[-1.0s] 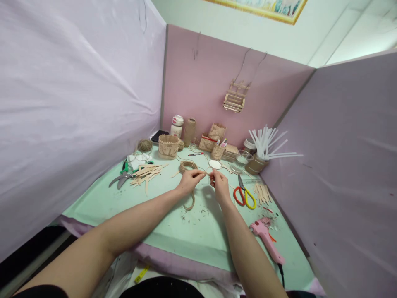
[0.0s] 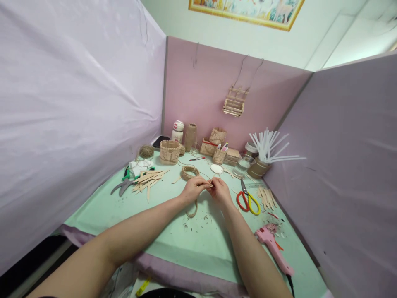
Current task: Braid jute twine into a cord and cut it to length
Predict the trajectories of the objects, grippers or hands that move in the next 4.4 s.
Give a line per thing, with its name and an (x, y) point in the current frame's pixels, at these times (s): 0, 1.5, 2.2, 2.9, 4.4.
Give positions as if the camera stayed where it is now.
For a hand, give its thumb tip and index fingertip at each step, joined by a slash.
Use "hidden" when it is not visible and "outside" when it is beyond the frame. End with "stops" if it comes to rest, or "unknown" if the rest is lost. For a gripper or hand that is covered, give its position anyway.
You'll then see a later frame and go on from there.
left hand: (210, 185)/(211, 186) (207, 182)/(209, 184) (207, 180)/(206, 183) stops

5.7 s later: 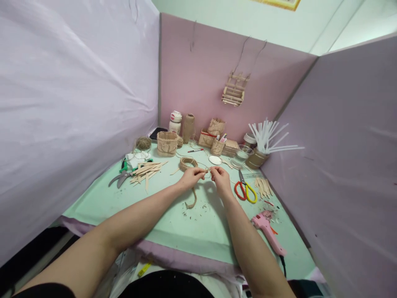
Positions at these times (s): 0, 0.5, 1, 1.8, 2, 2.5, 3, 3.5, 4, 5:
braided jute twine cord: (194, 192) (196, 191) (195, 188) (198, 184) (199, 182) (193, 177) (188, 183) (189, 185) (182, 185) (184, 194)
left hand: (206, 174)/(207, 178) (209, 176)/(210, 173) (200, 165)/(201, 163) (194, 161)/(196, 160) (195, 162)/(196, 161) (188, 156)/(189, 154) (183, 155)/(184, 152) (187, 155)/(188, 154) (194, 158)/(194, 158) (203, 168)/(205, 169)
right hand: (212, 167)/(210, 171) (212, 167)/(210, 171) (204, 169)/(206, 172) (197, 179)/(197, 176) (198, 172)/(200, 175) (193, 185)/(194, 181) (191, 203)/(187, 200) (192, 210)/(189, 216) (193, 194)/(193, 200) (207, 170)/(204, 167)

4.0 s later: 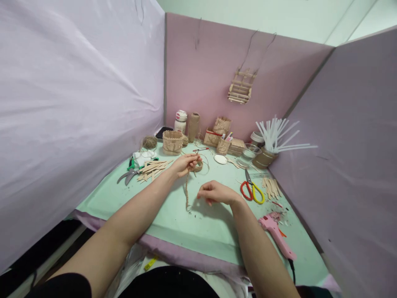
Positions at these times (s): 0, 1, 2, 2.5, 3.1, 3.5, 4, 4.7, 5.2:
braided jute twine cord: (187, 184) (189, 192) (189, 194) (188, 195) (197, 192) (193, 192) stops
left hand: (199, 157)/(200, 157) (208, 167)/(210, 167) (208, 170)/(211, 171) (209, 171)/(210, 174) (207, 170)/(207, 172) (210, 171)/(210, 174) (215, 177)/(214, 180) (213, 173)/(214, 175) (214, 178)/(215, 180)
right hand: (198, 193)/(198, 198) (213, 169)/(209, 166) (211, 168)/(210, 169) (211, 169)/(210, 171) (210, 170)/(209, 170) (212, 168)/(211, 170) (222, 164)/(221, 169) (218, 163)/(214, 170) (221, 165)/(222, 169)

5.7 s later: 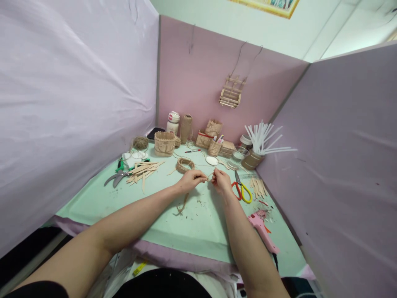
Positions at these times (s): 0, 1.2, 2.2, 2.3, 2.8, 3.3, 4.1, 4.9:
left hand: (206, 178)/(207, 181) (199, 172)/(200, 175) (202, 171)/(202, 174) (202, 171)/(201, 173) (202, 171)/(202, 173) (203, 169)/(202, 171) (201, 171)/(199, 172) (205, 179)/(203, 182)
right hand: (214, 167)/(215, 172) (203, 171)/(202, 174) (205, 169)/(207, 168) (204, 169)/(207, 169) (205, 169)/(206, 167) (204, 170)/(203, 170) (202, 172)/(202, 173) (208, 170)/(208, 173)

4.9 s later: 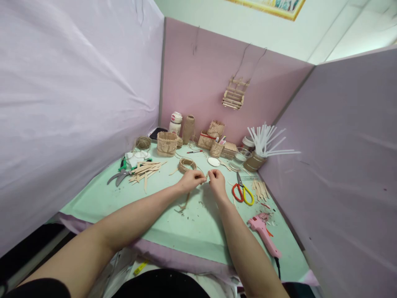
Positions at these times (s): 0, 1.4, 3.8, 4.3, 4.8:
left hand: (206, 180)/(204, 183) (205, 173)/(206, 174) (201, 170)/(202, 171) (200, 168)/(201, 170) (201, 173)/(203, 174)
right hand: (209, 171)/(209, 174) (210, 168)/(210, 170) (220, 173)/(222, 167) (203, 173)/(199, 169) (206, 171)/(204, 173)

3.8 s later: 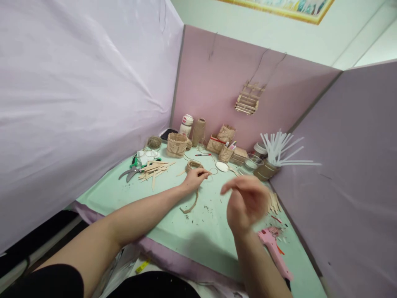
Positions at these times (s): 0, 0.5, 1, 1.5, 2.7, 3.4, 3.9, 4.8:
left hand: (209, 174)/(210, 175) (208, 173)/(210, 174) (209, 177)/(211, 179) (210, 181)/(211, 184) (209, 177)/(210, 180) stops
right hand: (230, 179)/(233, 173) (212, 178)/(208, 173) (215, 176)/(213, 178) (213, 175)/(213, 178) (212, 177)/(215, 176) (214, 177)/(212, 177) stops

